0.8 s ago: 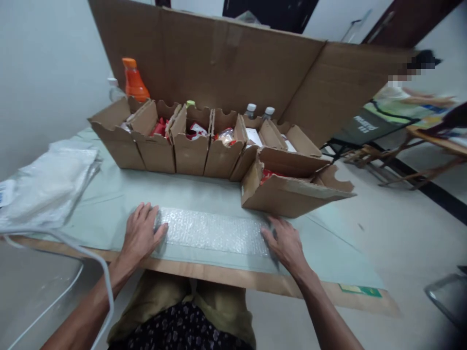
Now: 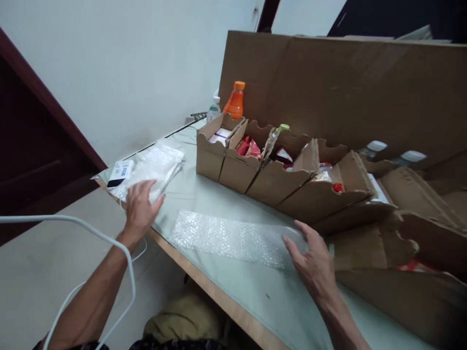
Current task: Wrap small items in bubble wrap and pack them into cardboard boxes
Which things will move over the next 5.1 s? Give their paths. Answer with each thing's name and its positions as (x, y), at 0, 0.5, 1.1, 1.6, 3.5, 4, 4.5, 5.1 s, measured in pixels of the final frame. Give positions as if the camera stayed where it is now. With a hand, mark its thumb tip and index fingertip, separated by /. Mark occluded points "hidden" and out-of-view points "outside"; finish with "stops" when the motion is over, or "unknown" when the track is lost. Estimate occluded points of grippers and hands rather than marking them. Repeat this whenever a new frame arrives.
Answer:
long bubble wrap strip: (235, 240) (222, 240) (222, 240) (222, 240) (135, 127) (126, 185) hidden hidden
bubble wrap sheet: (153, 175) (165, 180) (277, 282) (306, 333) hidden hidden (322, 341) (306, 321)
left hand: (164, 195)/(160, 184) (160, 184)/(163, 179) (227, 244)/(237, 241) (262, 273)/(247, 246) (128, 117)/(137, 121) (136, 168)/(127, 166) unknown
right hand: (288, 237)/(292, 227) (267, 250)/(265, 234) (299, 326)/(277, 321) outside unknown

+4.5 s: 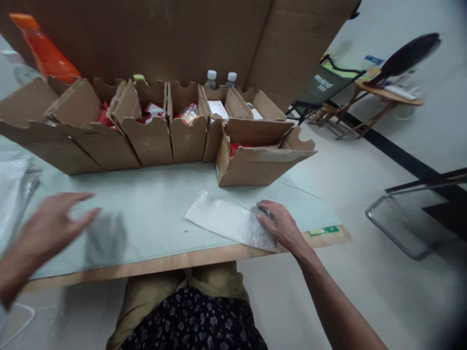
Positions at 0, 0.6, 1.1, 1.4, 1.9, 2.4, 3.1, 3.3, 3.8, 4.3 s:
cardboard box with red snack packets: (261, 156) (261, 156) (261, 156) (261, 156) (261, 156) (261, 156) (261, 156) (261, 156) (261, 156) (261, 169)
bubble wrap sheet: (230, 222) (208, 221) (182, 220) (179, 213) (183, 213) (185, 211) (177, 234) (188, 241) (286, 175) (262, 145)
right hand: (259, 213)/(256, 207) (239, 236)/(237, 218) (205, 237)/(203, 227) (205, 240)/(195, 229) (194, 230)/(185, 228) (192, 230)/(185, 226) (191, 226)/(184, 224) (194, 246)/(192, 223) (302, 168)/(304, 167) (268, 140)/(266, 143)

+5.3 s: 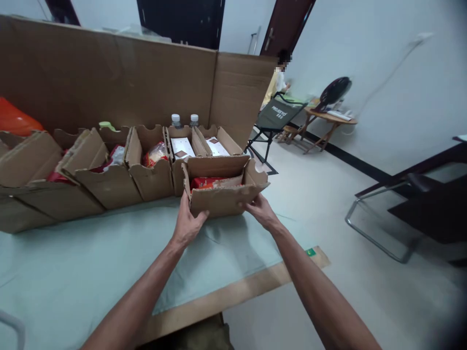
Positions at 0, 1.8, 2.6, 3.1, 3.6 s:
cardboard box with red snack packets: (221, 189) (260, 217) (257, 170) (251, 162) (251, 162)
left hand: (211, 208)/(197, 189) (232, 306)/(241, 269) (212, 265)/(220, 246) (208, 265)/(215, 252) (210, 271)/(217, 254)
right hand: (238, 202)/(242, 193) (287, 241)/(281, 222) (257, 191)/(256, 181) (256, 202)/(252, 190) (284, 267)/(260, 257)

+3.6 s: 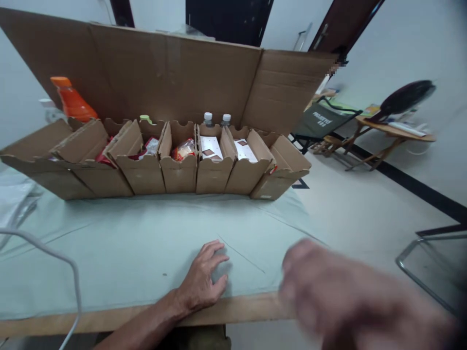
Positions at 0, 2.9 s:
cardboard box with red snack packets: (281, 169) (266, 168)
cardboard box with white package: (248, 160) (158, 224)
left hand: (219, 279)/(229, 263) (140, 249)/(136, 235)
right hand: (321, 303)/(290, 282) (264, 189)/(268, 178)

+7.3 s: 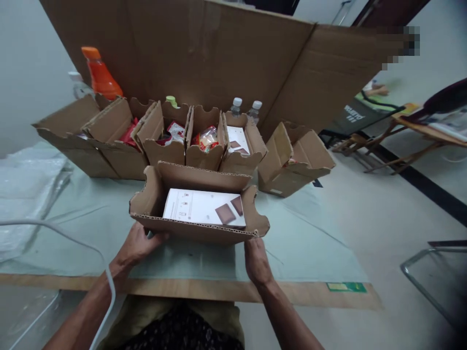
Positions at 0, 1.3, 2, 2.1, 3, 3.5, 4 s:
cardboard box with white package: (198, 207) (197, 205) (190, 188) stops
bubble wrap sheet: hidden hidden outside outside outside outside (152, 326)
left hand: (169, 230)/(165, 217) (164, 229)/(160, 216) (96, 214)/(90, 198) (48, 220)/(39, 207) (0, 192)/(3, 195) outside (166, 310)/(171, 279)

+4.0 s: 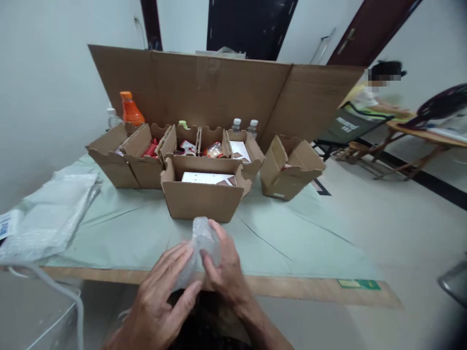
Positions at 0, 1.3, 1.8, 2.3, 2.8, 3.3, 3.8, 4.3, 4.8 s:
bubble wrap sheet: (198, 248) (270, 246) (267, 242) (264, 240) (263, 247) (264, 246) (261, 249) (260, 255) (237, 255)
left hand: (193, 278)/(199, 247) (240, 274)/(239, 270) (240, 261)/(232, 272) (232, 261)/(229, 264) (237, 263)/(240, 252) (237, 262)/(242, 254) (235, 260)/(239, 249) (236, 266)/(222, 241) (235, 260)/(226, 260)
right hand: (204, 254)/(207, 223) (264, 288)/(255, 274) (261, 259)/(273, 239) (264, 283)/(254, 270) (270, 280)/(265, 266) (264, 271)/(257, 256) (257, 269)/(251, 253) (261, 267)/(254, 256) (259, 278)/(250, 247)

